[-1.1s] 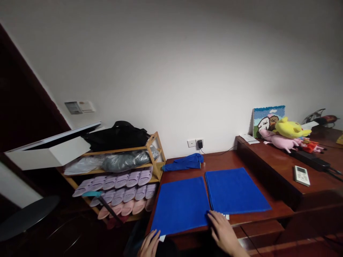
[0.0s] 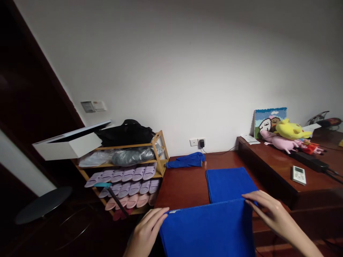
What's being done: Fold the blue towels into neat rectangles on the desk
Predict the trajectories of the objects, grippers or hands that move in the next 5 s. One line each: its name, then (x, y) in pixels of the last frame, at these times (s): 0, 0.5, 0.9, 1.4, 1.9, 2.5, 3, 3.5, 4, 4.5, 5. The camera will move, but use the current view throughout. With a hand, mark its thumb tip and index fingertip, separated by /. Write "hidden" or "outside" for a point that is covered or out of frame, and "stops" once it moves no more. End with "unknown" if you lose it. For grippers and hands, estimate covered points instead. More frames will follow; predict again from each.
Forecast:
folded blue towel: (208, 230) (228, 186) (232, 159) (233, 185) (232, 186) (223, 191) (220, 193) (218, 192) (221, 194) (222, 194) (221, 197)
left hand: (161, 219)/(166, 209) (201, 163)/(203, 164) (214, 164)/(217, 164) (217, 203)/(221, 203) (225, 192)/(227, 188) (220, 203)/(220, 193) (216, 204)/(215, 196) (236, 202)/(235, 192) (206, 209)/(202, 198) (224, 188)/(220, 181) (203, 190)/(197, 184)
right hand: (248, 206)/(240, 198) (255, 161)/(252, 161) (264, 161)/(261, 159) (265, 199)/(262, 198) (254, 190)/(253, 186) (246, 197)/(246, 191) (242, 200)/(241, 191) (241, 201)/(240, 192) (240, 192)/(240, 186) (238, 192)/(239, 186) (232, 176)/(233, 171)

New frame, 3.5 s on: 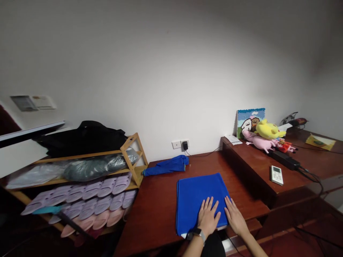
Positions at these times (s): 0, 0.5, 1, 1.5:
left hand: (220, 212)/(219, 200) (187, 225)/(183, 211) (207, 197)/(203, 188) (185, 201)/(178, 194)
right hand: (225, 208)/(224, 198) (223, 199)/(224, 190) (221, 199)/(223, 190) (215, 181)/(217, 175)

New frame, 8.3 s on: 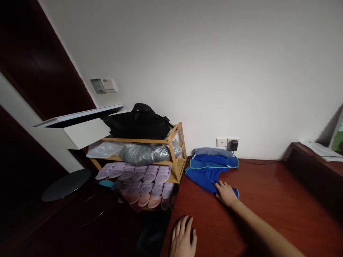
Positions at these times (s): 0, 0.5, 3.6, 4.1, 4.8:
blue towel with green trim: (209, 181) hidden (267, 255) outside (250, 227)
left hand: (191, 231)/(192, 217) outside outside outside (203, 195)/(201, 185)

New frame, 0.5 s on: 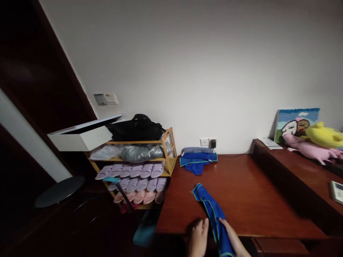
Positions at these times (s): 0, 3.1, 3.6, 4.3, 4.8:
blue towel with green trim: hidden (223, 203) (223, 206) (218, 193) (218, 193)
left hand: (206, 218)/(208, 222) (177, 221)/(173, 220) (171, 227)/(169, 226) (189, 182)/(188, 176) (189, 183)/(187, 176)

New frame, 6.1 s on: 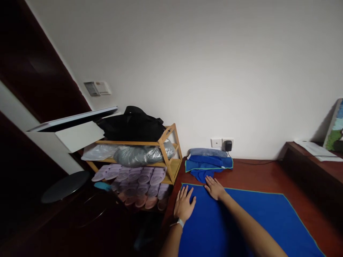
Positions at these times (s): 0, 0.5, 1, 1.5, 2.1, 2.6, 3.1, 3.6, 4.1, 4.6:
right hand: (204, 186)/(205, 179) (209, 193)/(206, 184) (272, 205)/(272, 194) (264, 202)/(264, 191) (255, 199)/(256, 189) (269, 199)/(271, 189) (269, 196)/(270, 186) (265, 193)/(266, 183) (254, 205)/(255, 194) (268, 236)/(264, 216)

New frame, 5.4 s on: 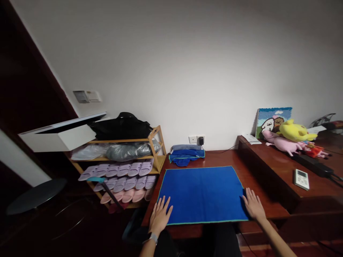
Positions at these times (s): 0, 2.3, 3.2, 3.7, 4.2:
blue towel with green trim: (203, 193) (200, 197) (191, 198) (186, 200) (181, 202)
right hand: (242, 198)/(245, 190) (232, 168)/(232, 167) (210, 154)/(209, 157) unknown

